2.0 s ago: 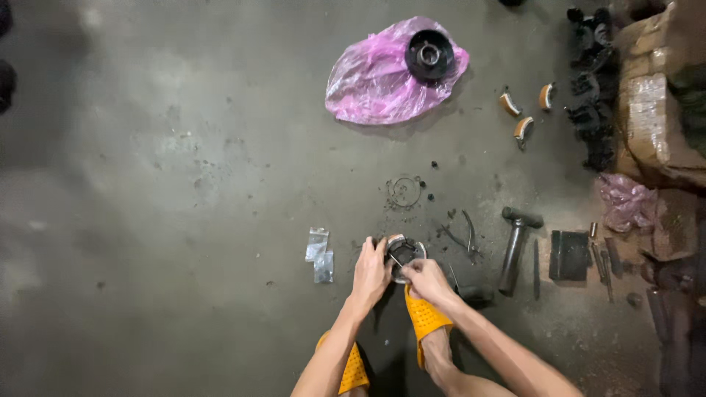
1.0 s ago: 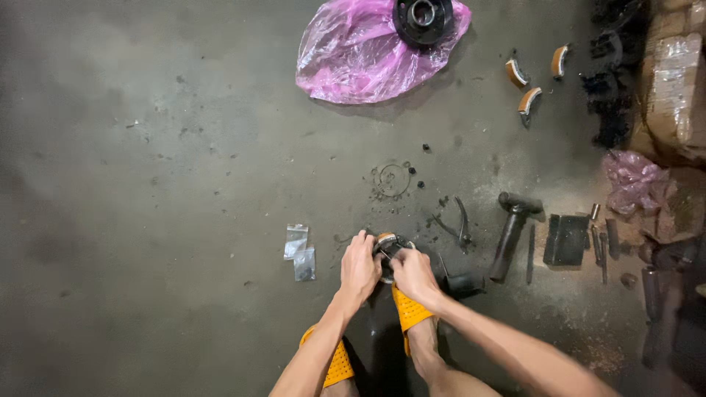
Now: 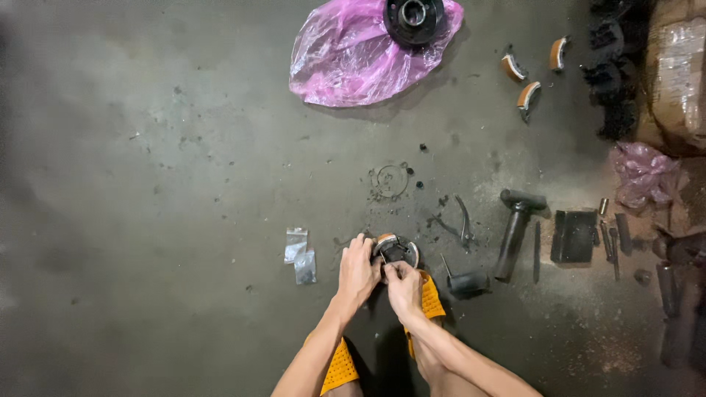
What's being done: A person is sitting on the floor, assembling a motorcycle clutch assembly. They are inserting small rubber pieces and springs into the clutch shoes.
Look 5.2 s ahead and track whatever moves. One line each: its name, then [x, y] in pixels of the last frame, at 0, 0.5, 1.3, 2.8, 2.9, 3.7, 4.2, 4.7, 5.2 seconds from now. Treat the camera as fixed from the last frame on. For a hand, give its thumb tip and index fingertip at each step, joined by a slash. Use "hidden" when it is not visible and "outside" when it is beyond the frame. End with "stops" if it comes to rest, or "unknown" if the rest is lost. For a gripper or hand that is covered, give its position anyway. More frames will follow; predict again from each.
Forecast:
round clutch shoe assembly: [395, 255] [390, 256] [399, 259] [386, 259] [383, 261] [392, 263] [381, 256] [391, 257] [390, 256]
thin metal spring hook tool: [385, 260] [406, 260] [444, 259] hidden hidden hidden hidden [372, 283] hidden
left hand: [381, 266]/[374, 255] [382, 264]/[375, 257] [397, 271]/[411, 249] [377, 270]/[368, 263] [377, 270]/[368, 264] [390, 292]/[405, 252] [381, 276]/[360, 248] [378, 272]/[369, 250] [382, 267]/[373, 255]
right hand: [390, 271]/[384, 276] [395, 262]/[395, 266] [446, 253]/[448, 253] [392, 271]/[390, 273] [385, 277]/[385, 274] [444, 260]/[445, 254] [394, 256]/[398, 259] [388, 276]/[382, 280] [393, 265]/[390, 270]

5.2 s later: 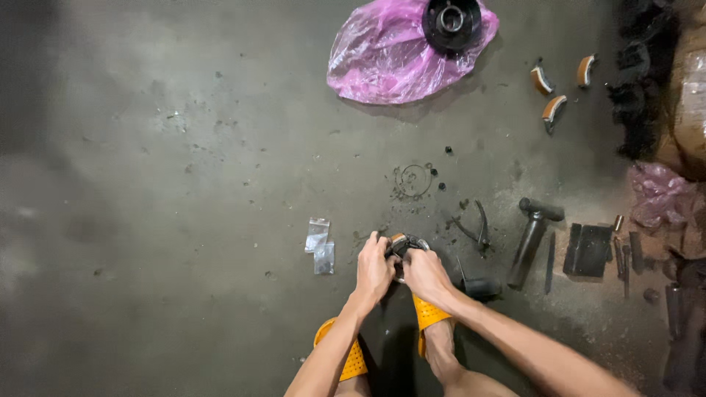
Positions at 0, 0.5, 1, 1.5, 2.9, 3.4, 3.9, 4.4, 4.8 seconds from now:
round clutch shoe assembly: [406, 255] [403, 269] [406, 259] [407, 231] [404, 226] [410, 235] stops
dark-handled pliers: [477, 230] [477, 230] [477, 230] [482, 228] [466, 248] [474, 247] [478, 263] [491, 259] [482, 239]
left hand: [396, 265]/[389, 253] [391, 256]/[387, 255] [396, 261]/[385, 249] [388, 264]/[389, 221] [417, 254]/[392, 213] [421, 266]/[405, 216] [418, 264]/[400, 219] [418, 263]/[404, 218] [419, 262]/[392, 224]
right hand: [409, 264]/[404, 269] [390, 261]/[398, 266] [446, 248]/[449, 249] [480, 248]/[495, 239] [447, 233]/[437, 236] [468, 235]/[455, 234] [466, 251]/[452, 246] [475, 246]/[462, 242] [462, 233]/[469, 255]

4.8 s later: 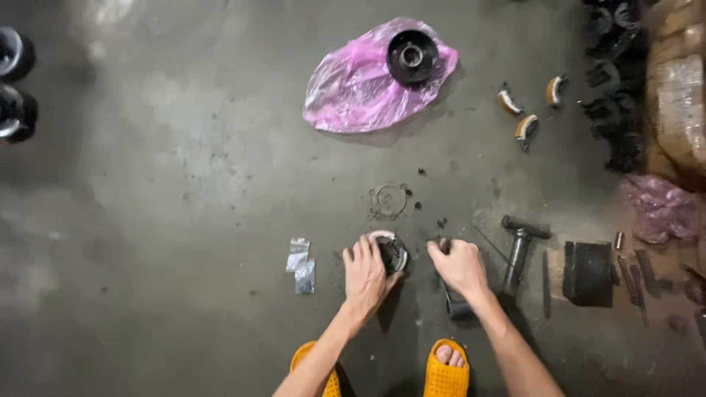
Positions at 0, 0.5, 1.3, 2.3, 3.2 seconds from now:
dark-handled pliers: [443, 248] [448, 268] [448, 268] [448, 268] [459, 269]
flat metal retaining ring plate: [390, 200] [390, 200] [397, 174] [382, 266] [383, 266]
left hand: [401, 280]/[372, 243] [374, 335]/[368, 319] [366, 327]/[364, 316] [365, 276]/[359, 273] [351, 256]/[346, 256]
right hand: [436, 248]/[445, 271] [396, 197]/[400, 182] [404, 173]/[408, 167] [401, 274]/[403, 269] [450, 268]/[466, 258]

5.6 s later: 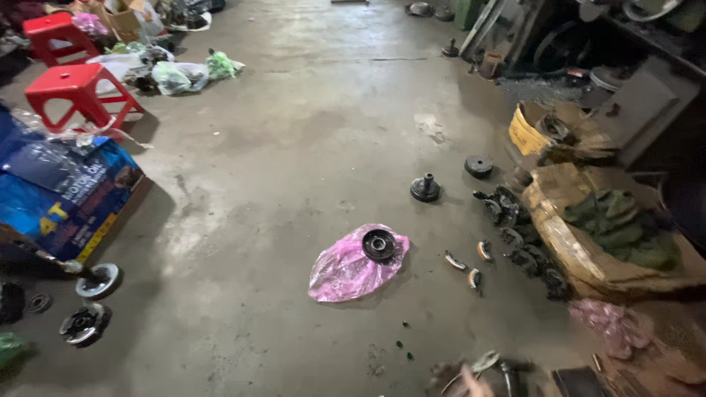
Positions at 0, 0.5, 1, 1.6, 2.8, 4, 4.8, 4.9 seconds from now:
right hand: [472, 362]/[460, 369] outside outside outside outside outside outside outside

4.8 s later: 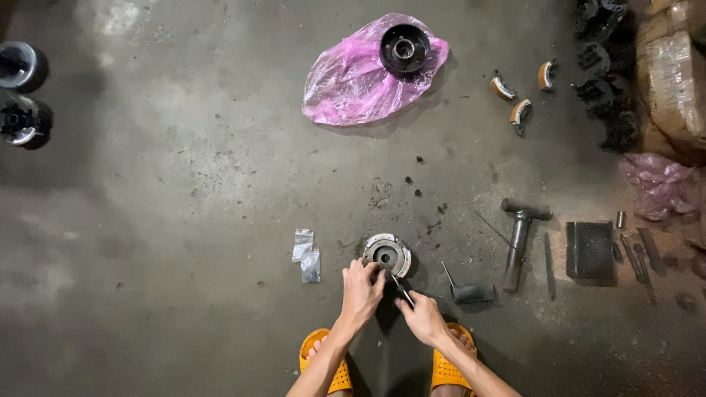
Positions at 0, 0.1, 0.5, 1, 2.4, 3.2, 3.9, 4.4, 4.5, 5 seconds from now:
dark-handled pliers: [404, 291] [403, 291] [402, 292] [404, 293] hidden [403, 265] [396, 280] [427, 245] [416, 248] [392, 252]
small metal circlip: hidden hidden hidden hidden hidden hidden hidden [378, 211] [374, 218] [374, 236]
left hand: [383, 276]/[381, 280] [385, 276]/[383, 282] [388, 280]/[384, 280] [379, 282]/[386, 278] [369, 284]/[379, 277] [371, 282]/[380, 277] [361, 213]/[365, 204] [376, 218]/[378, 214] [373, 226]/[374, 223] [371, 244]/[372, 246]
right hand: [399, 305]/[405, 313] [400, 306]/[405, 311] [398, 306]/[402, 309] [405, 312]/[412, 321] [400, 281]/[409, 290] [406, 284]/[410, 293] [400, 295]/[402, 294] [421, 261]/[413, 253] [411, 256]/[404, 252] [386, 262]/[403, 281]

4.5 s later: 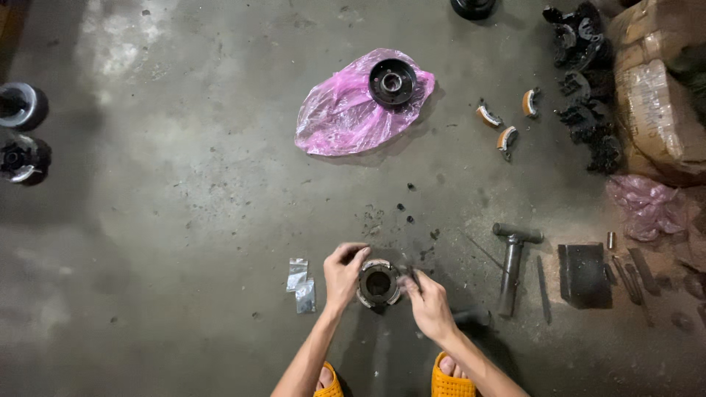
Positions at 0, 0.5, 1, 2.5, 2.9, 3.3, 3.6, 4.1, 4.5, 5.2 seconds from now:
round clutch shoe assembly: [378, 283] [378, 283] [378, 283] [374, 283] [373, 288] [376, 290] [381, 282] [389, 273] stops
dark-handled pliers: [410, 277] [386, 281] [384, 282] [408, 311] [407, 311] [402, 312] [403, 308] [408, 306] stops
flat metal retaining ring plate: [378, 283] [378, 283] [378, 283] [376, 285] [375, 290] [378, 292] [381, 283] [389, 273] stops
small metal circlip: [368, 247] [367, 267] [371, 270] hidden hidden hidden hidden hidden hidden hidden
left hand: [367, 255]/[369, 251] [365, 275]/[367, 277] [370, 281]/[369, 282] [363, 321]/[385, 266] [360, 313]/[386, 272] [363, 320]/[389, 275] [361, 289]/[387, 263] [326, 255]/[330, 250] [341, 259]/[336, 258] [356, 303]/[361, 298]
right hand: [406, 285]/[399, 280] [381, 292]/[399, 311] [384, 294]/[399, 309] [405, 326]/[402, 318] [410, 325]/[408, 321] [404, 325]/[407, 323] [398, 318]/[406, 327] stops

